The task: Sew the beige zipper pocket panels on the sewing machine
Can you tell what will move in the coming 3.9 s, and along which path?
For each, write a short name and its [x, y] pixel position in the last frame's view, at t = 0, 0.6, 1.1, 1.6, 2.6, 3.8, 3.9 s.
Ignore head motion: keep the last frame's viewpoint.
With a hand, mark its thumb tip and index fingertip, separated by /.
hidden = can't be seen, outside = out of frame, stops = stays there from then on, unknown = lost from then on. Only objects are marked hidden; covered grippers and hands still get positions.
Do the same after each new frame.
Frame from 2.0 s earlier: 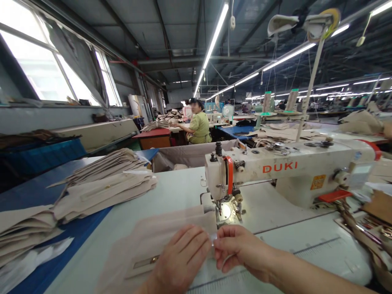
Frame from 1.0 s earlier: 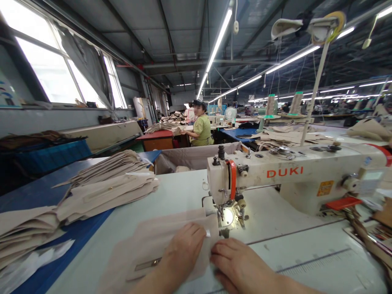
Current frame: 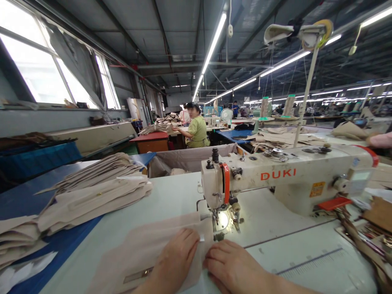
beige zipper pocket panel: [147, 260] [144, 265] [148, 263] [153, 259] [157, 253] [157, 253] [155, 256]
small white label: [202, 238] [202, 239] [209, 240] [211, 239] hidden hidden hidden
left hand: [193, 240]/[200, 249] [193, 241]/[199, 248] [203, 238]/[209, 246] [207, 238]/[210, 247] [205, 239]/[211, 247] [204, 240]/[214, 245] [202, 243]/[213, 244]
right hand: [209, 279]/[206, 273] [213, 276]/[211, 275] [218, 273]/[209, 274] [217, 271]/[210, 275] [217, 273]/[211, 274] [220, 267]/[214, 269] [222, 255]/[218, 255]

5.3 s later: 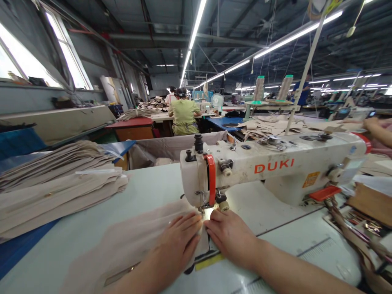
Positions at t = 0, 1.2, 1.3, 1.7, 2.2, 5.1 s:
beige zipper pocket panel: [136, 249] [137, 247] [136, 249] [135, 250] [138, 242] [48, 196]
left hand: [195, 236]/[206, 222] [197, 235]/[207, 222] [197, 235]/[207, 223] [197, 235]/[208, 225] [196, 225]/[203, 216] unknown

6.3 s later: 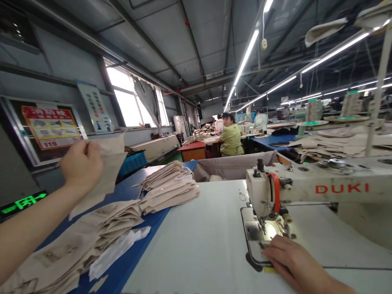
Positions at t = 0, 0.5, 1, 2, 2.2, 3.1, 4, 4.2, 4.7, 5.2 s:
beige zipper pocket panel: [103, 171] [196, 261] [202, 269] [217, 263] [217, 264] [217, 264] [208, 262] [208, 261] [208, 257] [209, 256]
small white label: hidden hidden hidden hidden hidden [122, 245] [253, 250] [256, 249] [231, 234] [231, 235]
left hand: [92, 146]/[93, 148] [233, 249]/[234, 264] [245, 279]/[247, 253] [160, 246]/[164, 240] unknown
right hand: [270, 255]/[265, 263] [269, 254]/[269, 263] [270, 258]/[271, 266] [272, 276]/[264, 278] [270, 276]/[263, 276] [271, 278]/[263, 276] [273, 273]/[270, 278] stops

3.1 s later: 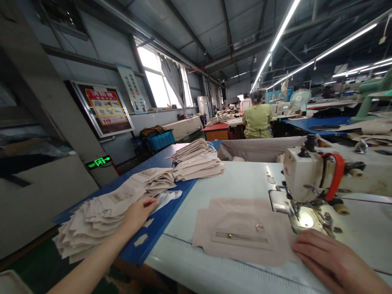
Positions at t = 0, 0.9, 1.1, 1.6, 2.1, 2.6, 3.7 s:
beige zipper pocket panel: [242, 231] [233, 227] [233, 226] [233, 223] [234, 222] [231, 222] [239, 212]
small white label: [162, 198] [281, 228] [286, 228] [258, 209] [258, 210] [256, 211] [265, 204]
left hand: [159, 201]/[158, 204] [274, 225]/[276, 234] [275, 227]/[279, 235] [282, 224]/[287, 234] [280, 224]/[289, 232] [279, 226]/[289, 233] [290, 222]/[297, 216]
right hand: [303, 258]/[293, 254] [306, 253]/[301, 257] [305, 256]/[297, 255] [304, 255]/[297, 256] [304, 255]/[298, 257] [303, 238]/[299, 242] [301, 225]/[301, 226]

